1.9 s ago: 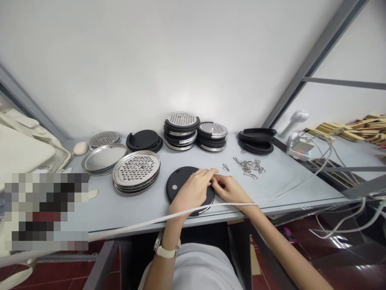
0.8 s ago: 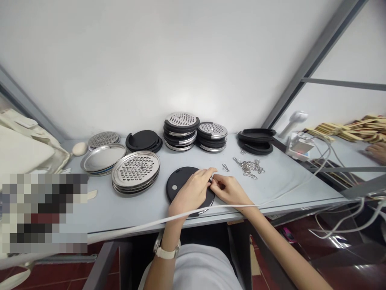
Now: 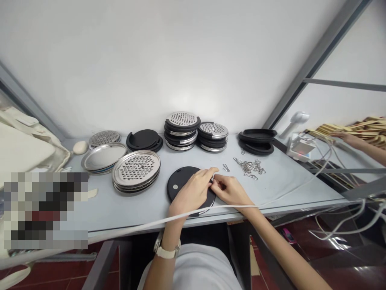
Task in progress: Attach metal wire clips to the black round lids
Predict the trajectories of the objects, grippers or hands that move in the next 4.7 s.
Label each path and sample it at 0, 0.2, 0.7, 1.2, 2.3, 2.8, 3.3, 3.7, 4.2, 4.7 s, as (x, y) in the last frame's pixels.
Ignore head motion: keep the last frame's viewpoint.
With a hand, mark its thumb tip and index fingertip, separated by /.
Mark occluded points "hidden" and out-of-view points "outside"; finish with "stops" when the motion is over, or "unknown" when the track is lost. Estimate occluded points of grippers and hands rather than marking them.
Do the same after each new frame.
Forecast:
left hand: (208, 184)/(221, 173) (208, 183)/(222, 171) (206, 181)/(218, 168) (207, 182)/(219, 170) (206, 180)/(216, 167) (206, 180)/(217, 170) (206, 180)/(219, 169) (207, 180)/(216, 170) (208, 180)/(215, 176) (207, 180)/(212, 177)
right hand: (213, 183)/(220, 190) (213, 184)/(220, 190) (213, 179)/(219, 187) (212, 181)/(214, 188) (213, 178)/(220, 185) (211, 179)/(212, 186) (211, 181)/(213, 186) (212, 182)/(217, 187) stops

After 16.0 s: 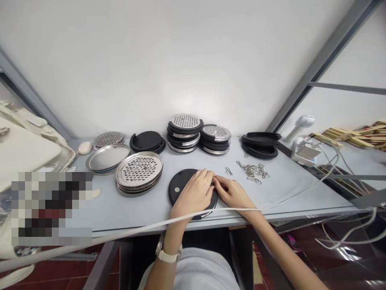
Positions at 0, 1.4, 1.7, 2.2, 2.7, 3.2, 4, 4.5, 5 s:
right hand: (214, 180)/(214, 189) (216, 180)/(218, 192) (214, 181)/(217, 192) (215, 182)/(218, 191) (215, 182)/(217, 192) (214, 182)/(217, 192) (214, 183)/(223, 195) (214, 183)/(220, 194) (215, 182)/(219, 192)

